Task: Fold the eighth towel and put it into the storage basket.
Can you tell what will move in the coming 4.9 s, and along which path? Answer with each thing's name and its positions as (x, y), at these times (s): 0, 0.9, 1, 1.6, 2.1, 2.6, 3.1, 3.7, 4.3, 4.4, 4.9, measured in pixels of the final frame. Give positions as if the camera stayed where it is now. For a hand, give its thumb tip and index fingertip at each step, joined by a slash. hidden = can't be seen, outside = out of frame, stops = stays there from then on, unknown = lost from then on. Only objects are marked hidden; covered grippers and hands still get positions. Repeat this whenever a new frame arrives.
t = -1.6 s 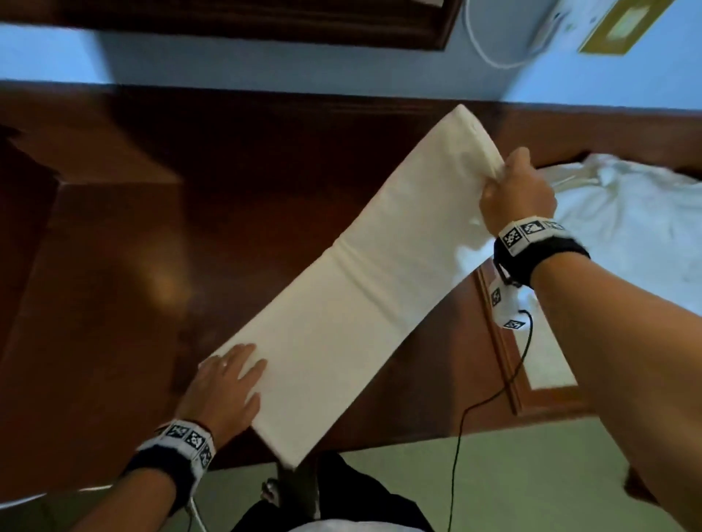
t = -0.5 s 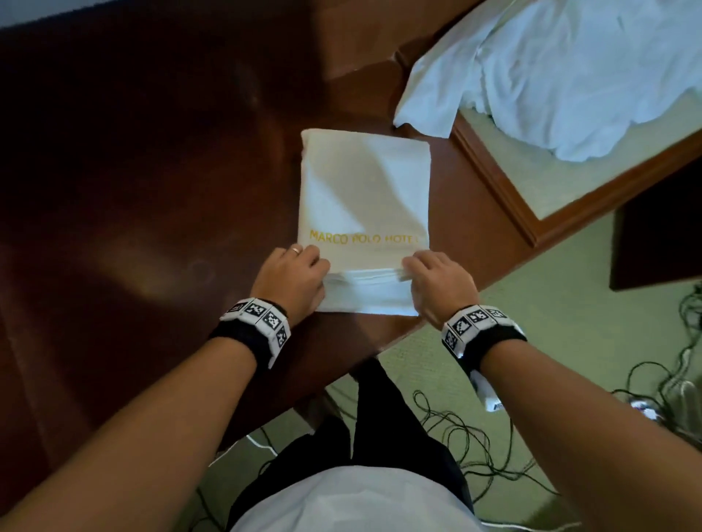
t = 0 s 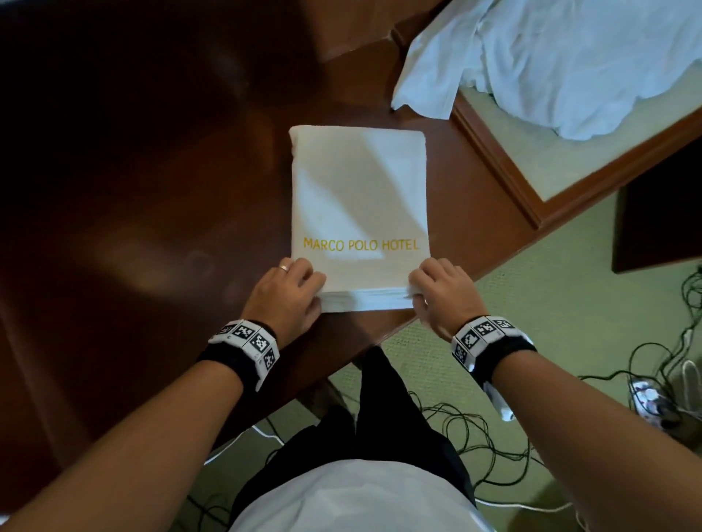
white hotel towel with gold lettering: (360, 217) (360, 228) (364, 227) (364, 227) (364, 252) (458, 225) outside outside outside outside outside
left hand: (313, 303)/(312, 288) (329, 281)/(313, 235) (321, 260)/(299, 219) (319, 206)/(287, 177) (340, 284)/(321, 287) (440, 225)/(399, 213) outside outside outside outside outside
right hand: (424, 301)/(418, 289) (393, 274)/(398, 236) (404, 258)/(408, 231) (405, 207)/(412, 178) (398, 271)/(415, 274) (511, 215)/(519, 228) outside outside outside outside outside

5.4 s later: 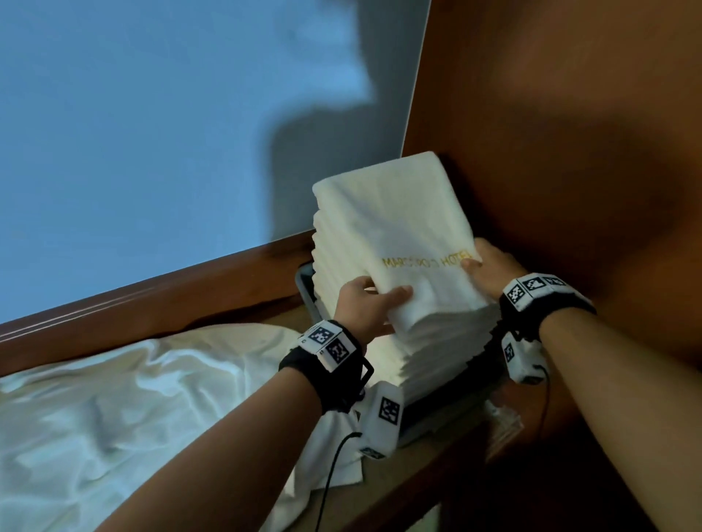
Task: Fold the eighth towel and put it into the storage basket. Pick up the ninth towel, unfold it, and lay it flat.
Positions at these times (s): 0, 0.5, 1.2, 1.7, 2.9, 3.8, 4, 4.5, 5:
white hotel towel with gold lettering: (408, 239) (400, 237) (406, 239) (372, 216) stops
left hand: (411, 290)/(397, 292) (388, 221)/(365, 192) (380, 246)/(360, 207) (253, 306)/(241, 295) outside outside outside unknown
right hand: (464, 258)/(469, 255) (413, 260)/(434, 242) (395, 280)/(414, 250) (399, 276)/(436, 256) outside outside unknown

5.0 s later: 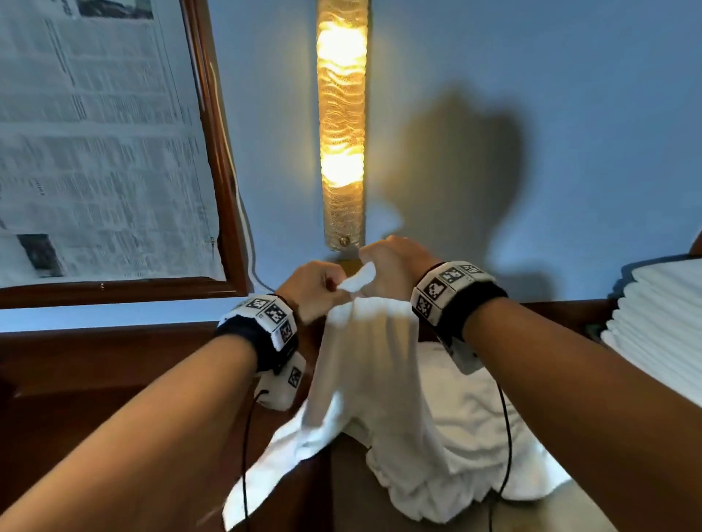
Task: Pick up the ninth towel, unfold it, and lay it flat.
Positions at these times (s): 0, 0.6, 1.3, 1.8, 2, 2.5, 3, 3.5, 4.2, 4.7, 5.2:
white hotel towel with gold lettering: (378, 395) (403, 385) (249, 428) (186, 491) (220, 451) (260, 439) (305, 412) (240, 490) outside outside outside
left hand: (358, 296)/(342, 298) (370, 257)/(360, 270) (158, 253)/(179, 264) (201, 312)/(216, 326) (178, 297)/(189, 319) (259, 283)/(286, 291) (266, 254)/(279, 291) (231, 304)/(261, 316) outside outside outside
right hand: (361, 289)/(371, 274) (371, 253)/(369, 253) (355, 294)/(344, 289) (234, 351)/(248, 355) (332, 397)/(339, 429) (283, 288)/(307, 311) (427, 366)/(420, 370) (266, 322)/(282, 341) outside outside outside

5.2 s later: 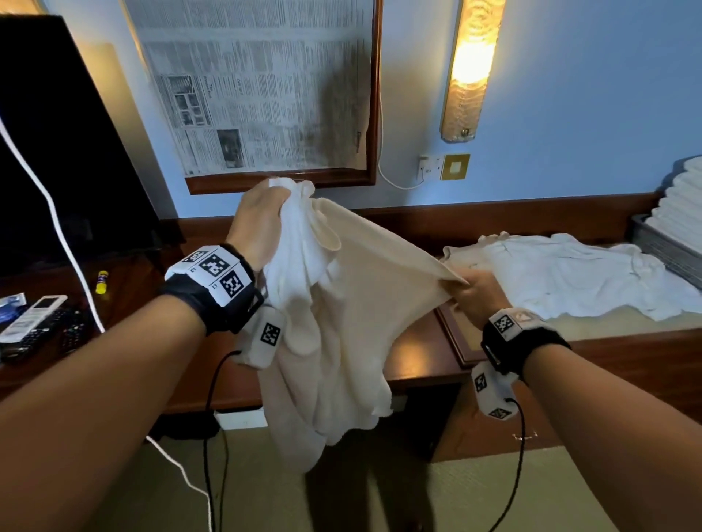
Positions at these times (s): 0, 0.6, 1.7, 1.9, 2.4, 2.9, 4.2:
white hotel towel with gold lettering: (340, 324) (335, 346) (266, 340) (274, 348) (307, 338) (307, 316) (315, 313)
left hand: (284, 196)/(288, 208) (272, 157)/(281, 147) (260, 112)/(238, 132) (264, 147)/(283, 171) (283, 153)/(292, 164) (208, 130)/(215, 148) (280, 154)/(270, 175)
right hand: (444, 281)/(442, 294) (343, 132)/(345, 140) (258, 101)/(257, 131) (262, 128)/(279, 150) (300, 186)/(313, 196) (410, 322)/(419, 330) (346, 309)/(356, 322)

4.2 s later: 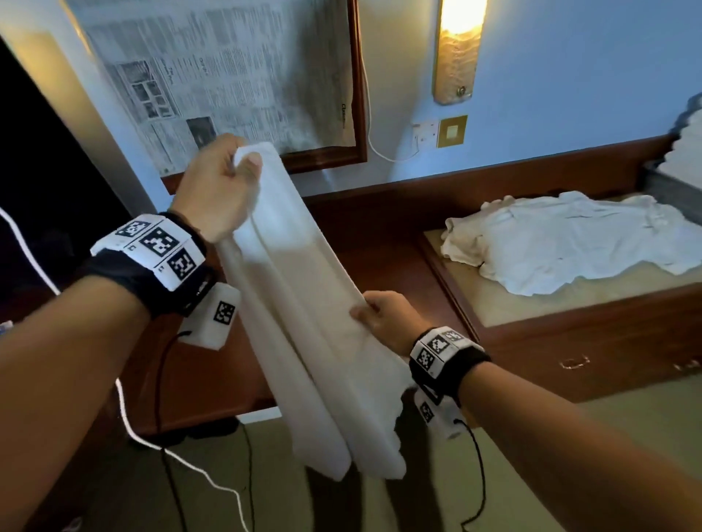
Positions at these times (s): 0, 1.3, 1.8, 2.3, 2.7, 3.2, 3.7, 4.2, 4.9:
white hotel towel with gold lettering: (318, 324) (323, 341) (417, 302) (429, 330) (386, 345) (343, 335) (343, 367) (293, 403) (291, 402)
left hand: (254, 148)/(245, 174) (314, 196)/(305, 203) (392, 271)/(381, 267) (377, 255)/(372, 264) (367, 266)/(356, 275) (255, 366)/(244, 389) (208, 375)/(218, 365) (161, 344)/(157, 340) (79, 379)/(101, 379)
right hand: (351, 310)/(364, 324) (323, 186)/(320, 189) (406, 113)/(386, 109) (445, 170)/(437, 174) (384, 252)/(369, 260) (381, 208)/(369, 204) (427, 258)/(414, 253) (408, 307)/(403, 305) (471, 309)/(467, 302)

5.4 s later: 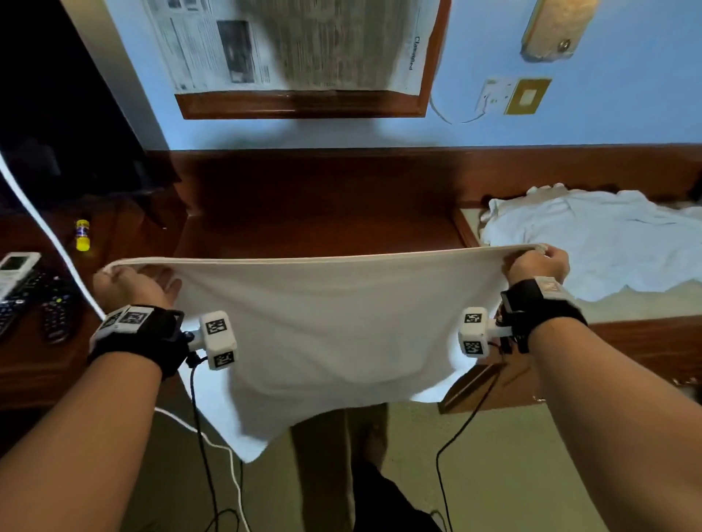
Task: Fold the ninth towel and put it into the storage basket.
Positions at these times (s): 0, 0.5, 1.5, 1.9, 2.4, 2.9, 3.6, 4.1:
white hotel towel with gold lettering: (329, 335) (336, 265) (333, 275) (335, 283) (333, 270) stops
left hand: (113, 272)/(134, 260) (225, 177)/(212, 185) (288, 306)/(271, 287) (294, 276)/(277, 259) (301, 291)/(281, 273) (283, 332)/(267, 317) (292, 392)/(279, 340) (245, 372)/(256, 362)
right hand: (541, 251)/(535, 243) (439, 188)/(451, 182) (402, 291)/(413, 275) (398, 269)/(406, 252) (404, 285)/(407, 267) (418, 323)/(420, 305) (409, 374)/(408, 327) (450, 348)/(444, 339)

